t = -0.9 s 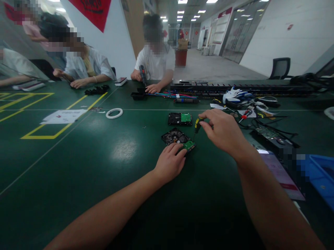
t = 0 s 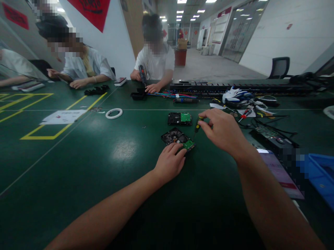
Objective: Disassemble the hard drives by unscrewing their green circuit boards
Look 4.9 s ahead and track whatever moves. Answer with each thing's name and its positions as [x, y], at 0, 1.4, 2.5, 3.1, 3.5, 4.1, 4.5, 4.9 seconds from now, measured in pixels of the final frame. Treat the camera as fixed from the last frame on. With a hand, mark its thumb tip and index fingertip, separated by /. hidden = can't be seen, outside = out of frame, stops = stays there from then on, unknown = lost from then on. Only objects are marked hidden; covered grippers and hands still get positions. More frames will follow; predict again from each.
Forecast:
left hand: [184, 157]/[188, 150] [184, 157]/[188, 150] [184, 158]/[188, 151] [184, 158]/[188, 150] [184, 158]/[188, 150] [184, 158]/[188, 150] [184, 157]/[187, 149] [181, 149]/[180, 142]
right hand: [203, 121]/[199, 117] [202, 122]/[200, 118] [202, 121]/[199, 118] [202, 121]/[199, 118] [201, 123]/[201, 119] [199, 122]/[198, 121] [196, 123]/[195, 121] [198, 121]/[195, 120]

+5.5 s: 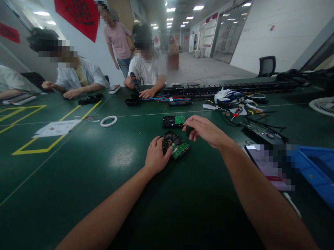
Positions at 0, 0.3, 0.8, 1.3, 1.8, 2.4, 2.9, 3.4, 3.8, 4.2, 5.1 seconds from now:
yellow and black screwdriver: [188, 131] [190, 132] [193, 131] [188, 131] [189, 131] [191, 132] [187, 130] [189, 130] [190, 130] [189, 130] [173, 130]
black hard drive with green circuit board: [174, 145] [174, 145] [174, 145] [174, 145] [174, 145] [174, 145] [174, 145] [175, 145] [178, 151] [179, 151] [179, 163]
left hand: [171, 147]/[165, 137] [170, 147]/[165, 137] [170, 147]/[164, 137] [170, 147]/[165, 137] [170, 148]/[164, 137] [170, 147]/[164, 137] [170, 147]/[164, 137] [171, 148]/[165, 137] [175, 151]/[163, 139] [174, 150]/[169, 135] [176, 131]/[181, 119]
right hand: [187, 122]/[184, 126] [186, 123]/[182, 130] [194, 120]/[189, 124] [186, 121]/[185, 126] [187, 122]/[190, 127] [189, 122]/[186, 125] [186, 121]/[183, 126] [188, 121]/[187, 122] [189, 120]/[188, 124] [188, 120]/[187, 123] [173, 128]/[178, 124]

